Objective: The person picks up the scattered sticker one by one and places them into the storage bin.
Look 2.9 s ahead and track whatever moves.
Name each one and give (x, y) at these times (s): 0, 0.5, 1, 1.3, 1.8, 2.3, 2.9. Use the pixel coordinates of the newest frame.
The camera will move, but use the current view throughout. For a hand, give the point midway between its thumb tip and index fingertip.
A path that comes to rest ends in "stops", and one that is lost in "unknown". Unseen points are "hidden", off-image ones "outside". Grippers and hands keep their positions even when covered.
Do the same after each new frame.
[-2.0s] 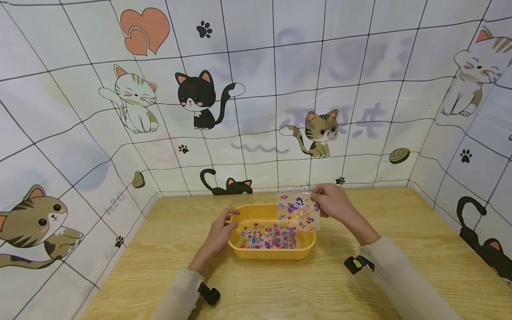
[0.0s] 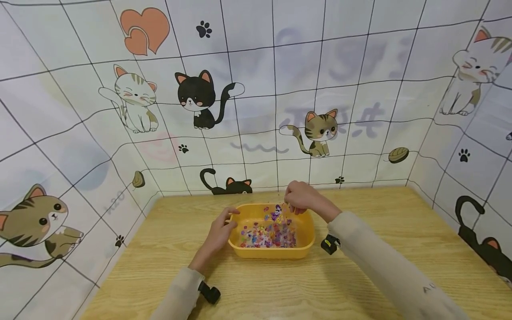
clear sheet of purple cartoon stickers: (278, 216) (274, 219) (271, 221) (271, 225) (273, 229) (272, 233) (271, 235)
right hand: (288, 201) (285, 208) (283, 211) (284, 214) stops

